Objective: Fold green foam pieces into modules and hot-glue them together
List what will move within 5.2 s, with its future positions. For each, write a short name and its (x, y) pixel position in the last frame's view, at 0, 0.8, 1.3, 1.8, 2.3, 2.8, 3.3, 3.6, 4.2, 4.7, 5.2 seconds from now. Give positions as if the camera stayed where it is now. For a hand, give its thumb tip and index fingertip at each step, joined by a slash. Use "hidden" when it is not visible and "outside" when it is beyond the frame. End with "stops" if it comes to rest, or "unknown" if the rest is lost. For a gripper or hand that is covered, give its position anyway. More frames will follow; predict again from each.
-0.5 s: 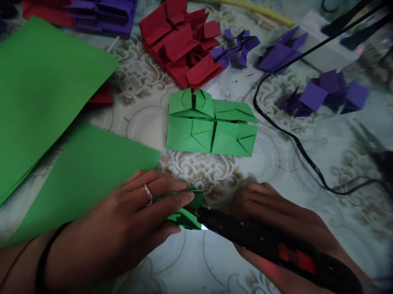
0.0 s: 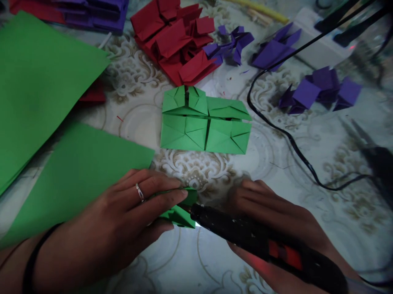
black hot glue gun: (269, 248) (276, 250) (277, 246) (275, 239) (275, 240) (265, 256) (255, 261) (328, 269) (321, 216) (317, 195) (317, 195)
left hand: (164, 215)/(188, 197) (164, 214)/(188, 197) (164, 213)/(187, 196) (163, 214)/(185, 198) (163, 214)/(185, 196) (159, 212)/(190, 193) (163, 215)/(193, 191) (163, 211)/(187, 192) (163, 216)/(181, 206) (167, 220)/(179, 213) (163, 218)/(182, 214)
right hand: (235, 225)/(239, 238) (239, 226)/(227, 223) (249, 222)/(233, 218) (236, 223)/(228, 213) (245, 218)/(236, 219) (263, 225)/(254, 242) (254, 232)/(245, 246) (279, 236)/(270, 246) (322, 212)/(311, 203) (317, 234)/(274, 205) (214, 221)/(185, 203)

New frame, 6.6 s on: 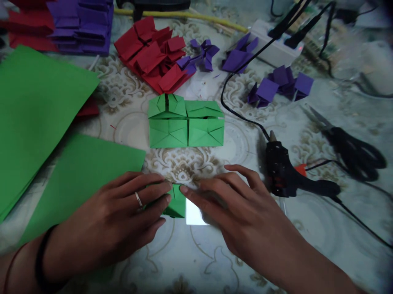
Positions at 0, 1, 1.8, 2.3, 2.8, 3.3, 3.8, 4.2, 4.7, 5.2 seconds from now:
small folded green module: (174, 203) (168, 202) (165, 207) (167, 207) (168, 207) (166, 208) (161, 206) (164, 205) (171, 212) (170, 216)
left hand: (156, 212)/(173, 206) (154, 206)/(175, 193) (157, 206)/(169, 204) (159, 210)/(179, 205) (160, 207)/(181, 198) (154, 209)/(184, 198) (148, 211)/(167, 199) (154, 202)/(163, 186) (142, 185)/(143, 196) (48, 112)/(50, 152)
right hand: (219, 200)/(182, 189) (215, 197)/(180, 189) (197, 207)/(168, 200) (197, 209)/(170, 198) (197, 209)/(168, 198) (192, 209)/(168, 198) (191, 210)/(167, 200) (192, 210)/(169, 197) (185, 218)/(179, 210) (182, 219)/(177, 218)

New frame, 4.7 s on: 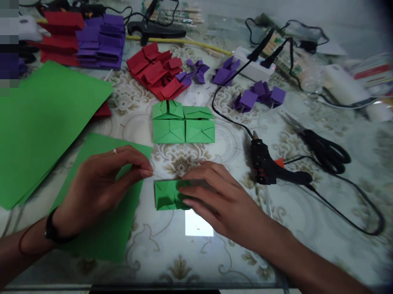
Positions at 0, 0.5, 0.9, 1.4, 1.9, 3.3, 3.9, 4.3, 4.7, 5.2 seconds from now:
small folded green module: (172, 195) (171, 199) (171, 201) (184, 210) (174, 204) (177, 210) (178, 220) (178, 218) (170, 190) (174, 208)
left hand: (149, 167)/(150, 175) (83, 108)/(83, 136) (102, 115)/(105, 127) (127, 145)/(137, 118) (177, 188)/(147, 208) (175, 193)/(151, 215) (178, 200)/(159, 224) (178, 199)/(162, 220) (169, 183)/(160, 198) (174, 202)/(163, 213)
right hand: (184, 200)/(179, 194) (182, 201)/(177, 202) (177, 205)/(172, 185) (191, 208)/(189, 188) (190, 197)/(188, 194) (207, 199)/(209, 213) (177, 210)/(203, 224) (181, 207)/(194, 217) (186, 213)/(188, 201) (183, 197)/(193, 209)

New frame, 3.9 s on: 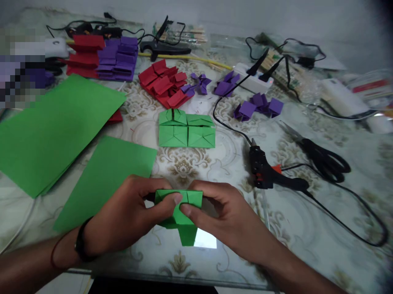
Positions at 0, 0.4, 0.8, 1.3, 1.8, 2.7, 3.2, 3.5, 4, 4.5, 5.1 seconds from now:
small folded green module: (179, 212) (180, 211) (173, 185) (176, 203) (174, 213) (169, 193) (158, 180) (153, 175) (155, 169) (158, 167) (160, 169)
black hot glue gun: (265, 172) (265, 172) (265, 172) (265, 172) (265, 172) (265, 172) (263, 171) (304, 170) (240, 213) (234, 205) (231, 206)
left hand: (180, 195)/(162, 216) (180, 194)/(165, 213) (173, 179)/(164, 193) (176, 197)/(166, 207) (180, 202)/(168, 216) (175, 184)/(150, 201) (165, 175)/(158, 176) (161, 172)/(153, 171) (157, 170)/(155, 168) (161, 172)/(159, 167) (162, 173)/(162, 165)
right hand: (179, 204)/(202, 217) (182, 201)/(194, 211) (186, 206)/(188, 194) (185, 192)/(193, 204) (177, 204)/(188, 215) (237, 161)/(224, 164) (276, 179)/(268, 165) (290, 175)/(296, 164) (205, 211)/(212, 214) (202, 202)/(218, 212) (202, 200)/(217, 212)

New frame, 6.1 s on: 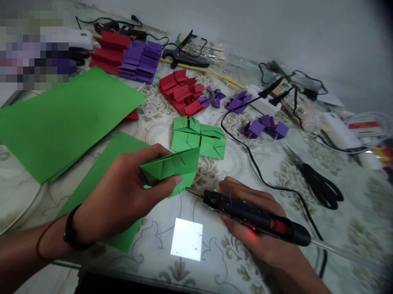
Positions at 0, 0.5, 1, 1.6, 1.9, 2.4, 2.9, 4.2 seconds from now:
small folded green module: (175, 170) (175, 170) (176, 171) (176, 174) (176, 177) (177, 174) (178, 174) (185, 194)
black hot glue gun: (257, 216) (261, 215) (265, 213) (265, 208) (262, 208) (249, 214) (225, 175) (237, 174)
left hand: (177, 175)/(175, 171) (176, 176)/(174, 169) (179, 179)/(176, 171) (177, 181)/(181, 178) (176, 182)/(181, 178) (173, 177)/(166, 186) (183, 180)/(160, 196) (193, 201)/(179, 207)
right hand: (216, 207)/(232, 220) (219, 206)/(235, 221) (220, 202)/(236, 218) (222, 199)/(244, 217) (220, 197)/(241, 215) (221, 204)/(228, 213) (231, 183)/(227, 168) (194, 203)/(207, 212)

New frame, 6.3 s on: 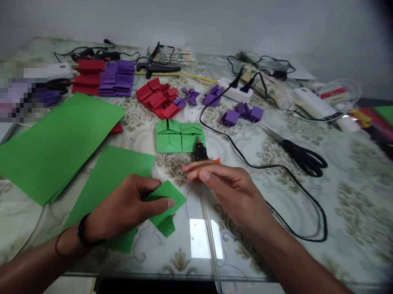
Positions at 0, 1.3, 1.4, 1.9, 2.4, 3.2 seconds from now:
small folded green module: (166, 204) (171, 198) (171, 198) (168, 199) (167, 196) (167, 205)
left hand: (176, 201)/(153, 214) (176, 195)/(160, 208) (175, 197)/(160, 210) (176, 198)/(167, 209) (176, 193)/(168, 203) (178, 202)/(162, 215)
right hand: (196, 170)/(188, 178) (174, 194)/(186, 203) (172, 196)/(186, 205) (176, 189)/(183, 199) (189, 173)/(189, 190) (173, 198)/(185, 210)

